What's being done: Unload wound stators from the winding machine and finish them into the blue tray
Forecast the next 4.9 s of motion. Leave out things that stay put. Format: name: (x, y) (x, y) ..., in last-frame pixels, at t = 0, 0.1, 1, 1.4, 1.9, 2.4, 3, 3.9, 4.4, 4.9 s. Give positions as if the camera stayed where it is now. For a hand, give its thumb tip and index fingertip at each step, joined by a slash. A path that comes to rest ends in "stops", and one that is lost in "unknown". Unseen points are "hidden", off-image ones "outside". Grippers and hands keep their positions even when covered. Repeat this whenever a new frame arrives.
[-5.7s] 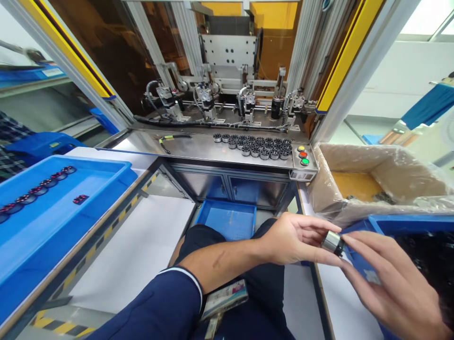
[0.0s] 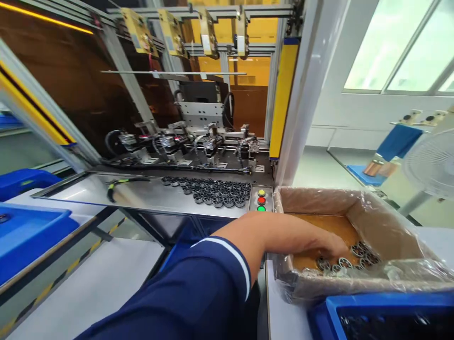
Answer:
silver stator core: hidden hidden (232, 329) outside outside outside outside (240, 325) (223, 328) outside
black plastic end cap: hidden hidden outside outside outside outside outside (232, 320) (216, 322) outside

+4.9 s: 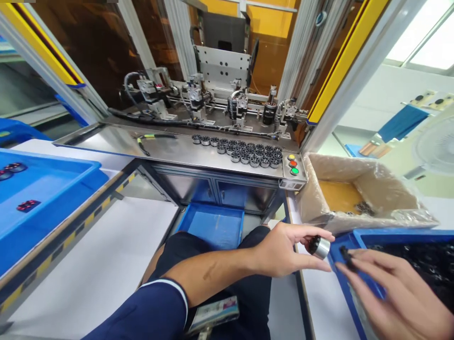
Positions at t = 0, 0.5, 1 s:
silver stator core: (321, 248) (330, 263) (329, 266)
black plastic end cap: (314, 245) (321, 259) (320, 261)
black plastic end cap: (348, 259) (340, 269) (338, 273)
left hand: (340, 279)/(336, 240) (346, 312)/(343, 253) (344, 317)/(343, 257)
right hand: (355, 270)/(351, 260) (345, 274)/(346, 264) (343, 277)/(343, 269)

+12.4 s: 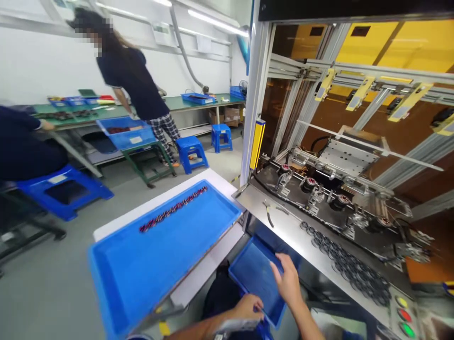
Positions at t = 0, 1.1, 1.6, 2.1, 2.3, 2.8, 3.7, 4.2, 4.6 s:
green and black cutting pliers: (270, 212) (297, 228) (287, 213) (288, 210) (290, 211) (287, 211) (273, 162) (273, 168) (275, 168)
left hand: (265, 302)/(263, 300) (246, 198)/(240, 193) (244, 190)/(240, 186) (249, 188)/(246, 186) (243, 190)/(240, 189) (237, 190)/(233, 189) (262, 200)/(263, 197) stops
right hand: (272, 264)/(275, 258) (300, 225)/(289, 230) (291, 215)/(283, 217) (293, 212)/(285, 213) (294, 215)/(287, 217) (291, 214)/(284, 216) (272, 164)/(269, 167) stops

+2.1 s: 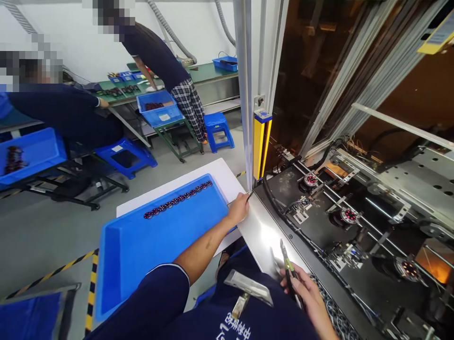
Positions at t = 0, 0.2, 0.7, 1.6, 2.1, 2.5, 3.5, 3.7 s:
green and black cutting pliers: (289, 268) (293, 267) (287, 266) (283, 188) (291, 183) (293, 184) (297, 213) (333, 228)
left hand: (252, 201)/(250, 197) (243, 203)/(240, 199) (237, 199)/(234, 196) (261, 227)/(264, 222) (261, 227)/(264, 222) (262, 227)/(264, 223) (264, 227)/(262, 224) (262, 228)/(264, 227)
right hand: (294, 277)/(286, 263) (297, 279)/(289, 267) (290, 277)/(284, 266) (279, 191)/(279, 188) (289, 178)/(288, 180) (291, 179)/(290, 181) (291, 223)/(290, 207) (328, 229)/(322, 227)

